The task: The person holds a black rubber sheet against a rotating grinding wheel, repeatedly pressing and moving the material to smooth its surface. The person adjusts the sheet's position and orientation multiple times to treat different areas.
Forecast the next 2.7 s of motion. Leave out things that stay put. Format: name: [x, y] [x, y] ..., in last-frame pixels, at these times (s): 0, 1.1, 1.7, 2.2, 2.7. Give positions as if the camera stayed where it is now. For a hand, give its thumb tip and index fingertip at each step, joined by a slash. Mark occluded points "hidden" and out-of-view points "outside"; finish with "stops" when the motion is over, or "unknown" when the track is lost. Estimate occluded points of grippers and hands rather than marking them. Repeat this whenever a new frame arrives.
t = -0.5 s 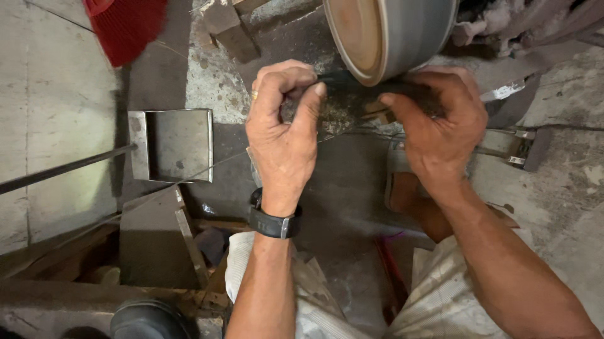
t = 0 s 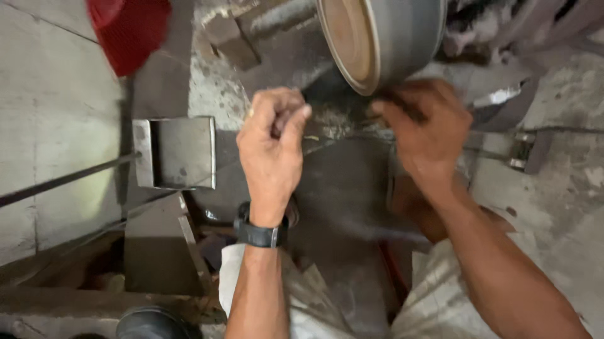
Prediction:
black rubber sheet: [351, 94] [380, 90] stops
left hand: [303, 111]/[299, 115] [330, 113]/[335, 116] [339, 111]/[327, 109] [331, 105]/[321, 105] [331, 107]/[308, 82]
right hand: [378, 100]/[393, 99] [413, 82]/[501, 51] [425, 72]/[545, 36] [417, 84]/[523, 50] [412, 84]/[519, 46]

